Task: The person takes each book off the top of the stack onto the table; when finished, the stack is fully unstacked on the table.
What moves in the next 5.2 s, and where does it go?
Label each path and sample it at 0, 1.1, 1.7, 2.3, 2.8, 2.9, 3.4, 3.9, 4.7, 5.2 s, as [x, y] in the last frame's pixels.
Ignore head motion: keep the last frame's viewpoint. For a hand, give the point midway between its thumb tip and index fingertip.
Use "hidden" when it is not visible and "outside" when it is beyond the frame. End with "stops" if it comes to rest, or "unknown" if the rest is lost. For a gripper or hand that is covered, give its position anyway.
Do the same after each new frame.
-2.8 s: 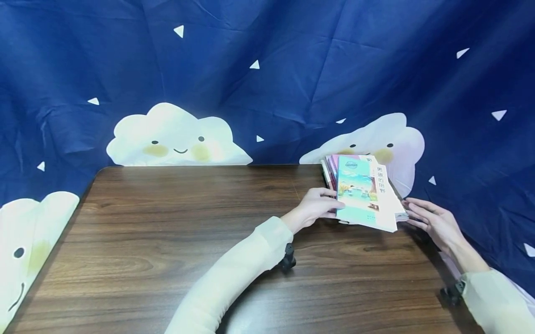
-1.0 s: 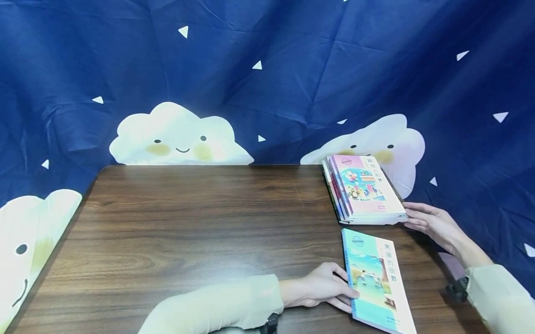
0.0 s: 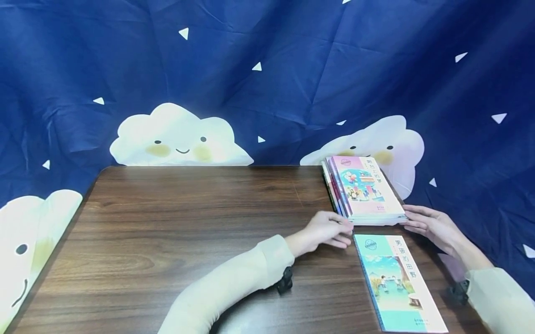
pink book with colorful cartoon: [367, 186] [364, 185] [346, 194] [311, 190] [304, 196] stops
left hand: [360, 228] [352, 199] [332, 205] [303, 201] [299, 204] [299, 204] [313, 201] [337, 197] [349, 196] [349, 197]

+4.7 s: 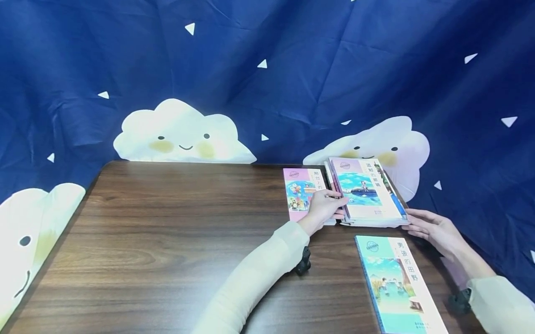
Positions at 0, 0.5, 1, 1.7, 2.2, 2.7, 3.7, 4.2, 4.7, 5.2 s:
lavender book with blue whale: [364, 188] [364, 189] [364, 188] [359, 194] [359, 194] [345, 209] [330, 274] [332, 282] stops
left hand: [352, 197] [352, 198] [353, 197] [345, 199] [342, 187] [331, 200] [315, 262] [314, 262] [337, 215] [351, 202]

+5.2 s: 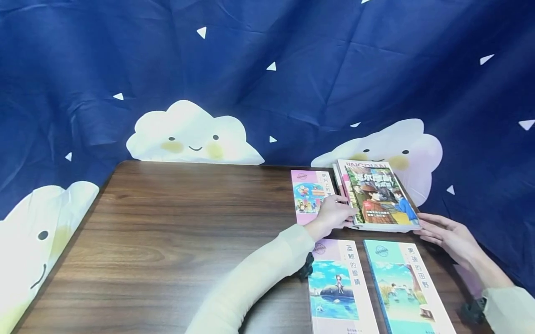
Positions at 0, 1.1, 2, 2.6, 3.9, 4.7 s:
Sherlock Holmes cartoon book: [380, 195] [372, 200] [292, 186] [267, 195] stops
white and pink Aesop's Fables book: [367, 164] [367, 164] [367, 164] [367, 164] [367, 164] [376, 191]
left hand: [360, 205] [355, 204] [280, 189] [252, 200] [343, 205] [360, 199]

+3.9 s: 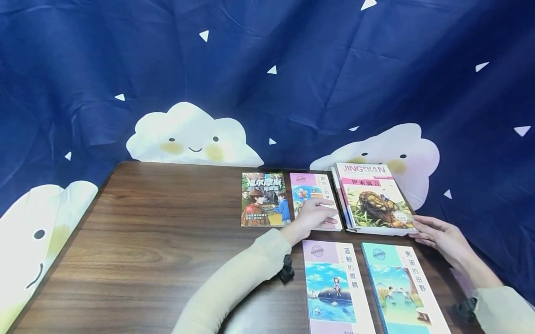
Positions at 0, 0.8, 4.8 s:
white and pink Aesop's Fables book: [374, 195] [374, 194] [262, 282]
left hand: [342, 207] [359, 202] [268, 249]

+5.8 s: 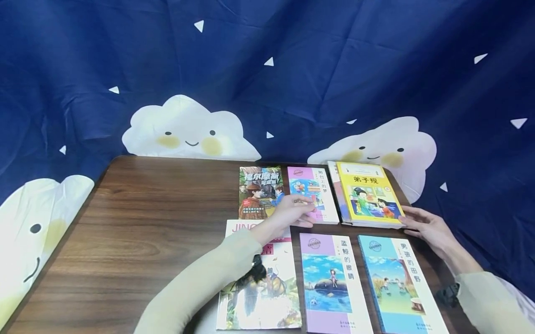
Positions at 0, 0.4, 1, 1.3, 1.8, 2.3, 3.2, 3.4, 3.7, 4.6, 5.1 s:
yellow children's book: [370, 192] [370, 192] [370, 192] [370, 192] [369, 191] [363, 193] [336, 185] [314, 182] [274, 176] [207, 183] [206, 186]
left hand: [321, 203] [339, 199] [345, 199] [350, 199] [349, 201] [346, 203] [320, 191] [299, 187] [256, 184] [188, 190] [187, 193]

